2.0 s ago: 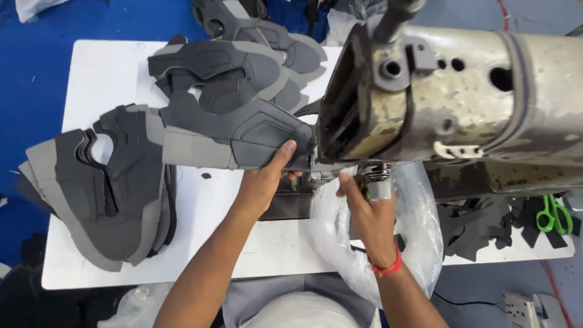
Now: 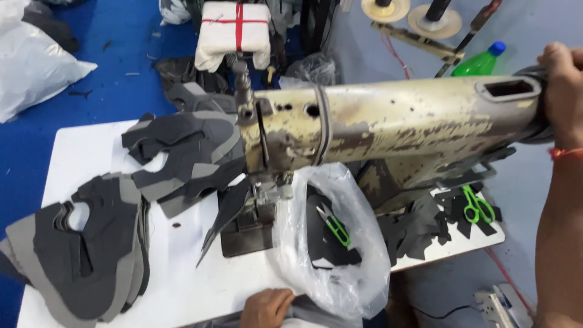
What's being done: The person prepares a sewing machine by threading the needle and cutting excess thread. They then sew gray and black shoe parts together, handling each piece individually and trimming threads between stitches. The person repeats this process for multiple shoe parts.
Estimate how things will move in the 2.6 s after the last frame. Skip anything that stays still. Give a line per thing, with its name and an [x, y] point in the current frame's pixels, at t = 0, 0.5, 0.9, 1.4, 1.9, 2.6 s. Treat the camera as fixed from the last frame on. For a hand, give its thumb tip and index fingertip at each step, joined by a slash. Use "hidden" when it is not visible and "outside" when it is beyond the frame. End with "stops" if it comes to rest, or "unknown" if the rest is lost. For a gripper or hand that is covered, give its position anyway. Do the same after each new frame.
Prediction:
right hand: [556, 59]/[546, 68] [555, 75]/[540, 85] [548, 83]/[536, 93] [541, 70]/[533, 83] [533, 65]/[531, 69] [529, 74]/[528, 83]

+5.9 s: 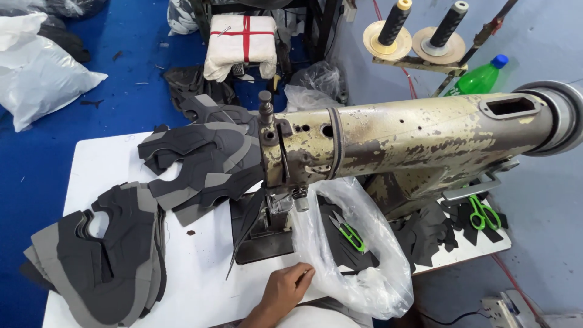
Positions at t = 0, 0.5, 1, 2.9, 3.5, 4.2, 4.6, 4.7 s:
gray and black shoe upper: [242, 208] [242, 208] [242, 208] [244, 195] [178, 156] [183, 267] [184, 272] [184, 273]
green thread snips: [348, 233] [348, 233] [348, 233] [348, 233] [348, 233] [345, 229] [285, 260] [272, 261]
left hand: [312, 273]/[310, 271] [309, 277]/[306, 275] [263, 279]/[262, 276] [268, 181]/[261, 174] [233, 174]/[214, 162] [198, 250]/[172, 258] [205, 255]/[180, 261] [205, 255]/[181, 261]

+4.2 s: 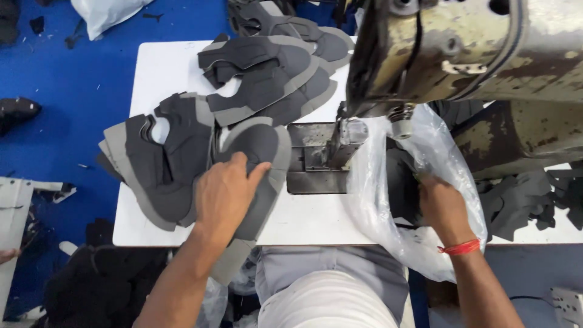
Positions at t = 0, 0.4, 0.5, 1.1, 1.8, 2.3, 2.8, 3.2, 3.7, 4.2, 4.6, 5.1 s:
gray and black shoe upper: [251, 182] [250, 188] [251, 189] [250, 184] [255, 78] [266, 74] stops
green thread snips: [421, 175] [355, 195] [342, 193] [293, 195] [394, 178] [399, 182] [406, 189] stops
thin black sewing thread: hidden hidden hidden hidden hidden hidden [346, 109] [346, 143] [353, 173] [387, 128] [389, 91] [388, 112]
left hand: [268, 166]/[242, 171] [274, 173]/[248, 176] [275, 173]/[249, 176] [270, 180]/[246, 183] [298, 91]/[297, 84] [338, 110]/[342, 95] [338, 94]/[348, 90] [347, 116]/[344, 108] [355, 156]/[353, 154] [348, 116]/[358, 113] [348, 127]/[350, 122] [347, 128]/[356, 114]
right hand: [423, 189]/[421, 175] [360, 198]/[354, 192] [342, 195]/[342, 191] [300, 194]/[308, 212] [383, 180]/[395, 172] [371, 153]/[380, 138] [346, 115]/[359, 112] [345, 159]/[347, 151] [355, 191]/[355, 183] [409, 147]/[412, 145] [438, 62]/[455, 78] [439, 119]/[423, 108]

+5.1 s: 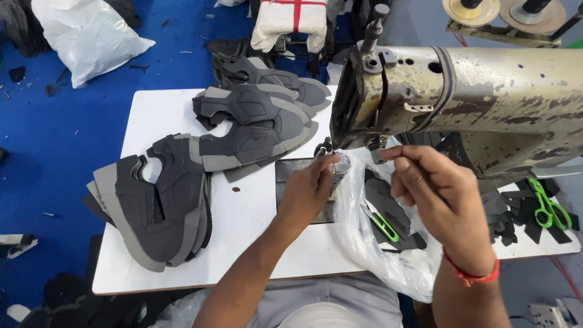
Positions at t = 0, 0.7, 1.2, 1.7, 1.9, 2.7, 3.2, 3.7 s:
thin black sewing thread: [363, 157] [367, 151] [394, 152] [416, 139] [418, 138] [342, 173] [370, 163] [387, 156]
left hand: [329, 170]/[336, 158] [328, 170]/[336, 158] [325, 170]/[334, 157] [326, 170]/[335, 157] [327, 170]/[335, 157] [327, 172]/[338, 155] [318, 246]/[323, 245] [277, 311]/[290, 310]
right hand: [402, 162]/[389, 154] [395, 158]/[389, 152] [436, 158]/[426, 152] [440, 141]/[428, 133] [443, 143]/[437, 133] [357, 190]/[345, 177] [379, 163]/[368, 159] [400, 161]/[388, 155]

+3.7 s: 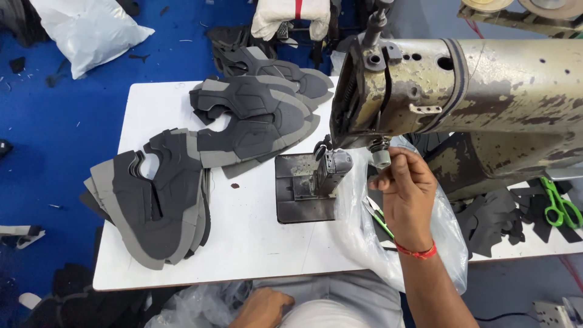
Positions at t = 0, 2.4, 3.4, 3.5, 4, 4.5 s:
thin black sewing thread: [390, 153] outside [446, 227] [425, 221] [411, 215] [412, 219]
right hand: [403, 158]/[392, 152] outside/[565, 267] [516, 233]/[512, 230] [501, 225]/[525, 220] [418, 223]/[422, 214] [430, 218]/[424, 218]

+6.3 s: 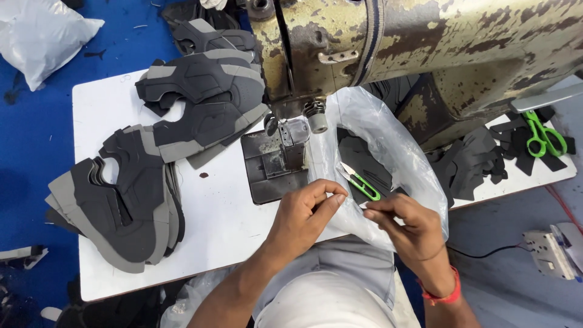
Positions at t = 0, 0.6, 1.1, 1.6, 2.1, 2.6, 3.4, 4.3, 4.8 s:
thin black sewing thread: [357, 203] [366, 210] [373, 200] [354, 208] [351, 204] [395, 203] [367, 220] [384, 219] [360, 182]
left hand: [341, 199]/[343, 195] [357, 211]/[350, 198] [362, 185]/[369, 187] [343, 181]/[347, 180] [320, 176]/[321, 172] [351, 211]/[353, 202] [364, 219]/[365, 210] [373, 225]/[370, 213] [354, 192]/[354, 182]
right hand: [368, 216]/[370, 208] [381, 217]/[386, 211] [386, 222]/[369, 218] [360, 238]/[360, 243] [386, 235]/[382, 236] [449, 201]/[462, 203] [358, 247]/[353, 209] [400, 231]/[399, 221] [359, 219]/[358, 213]

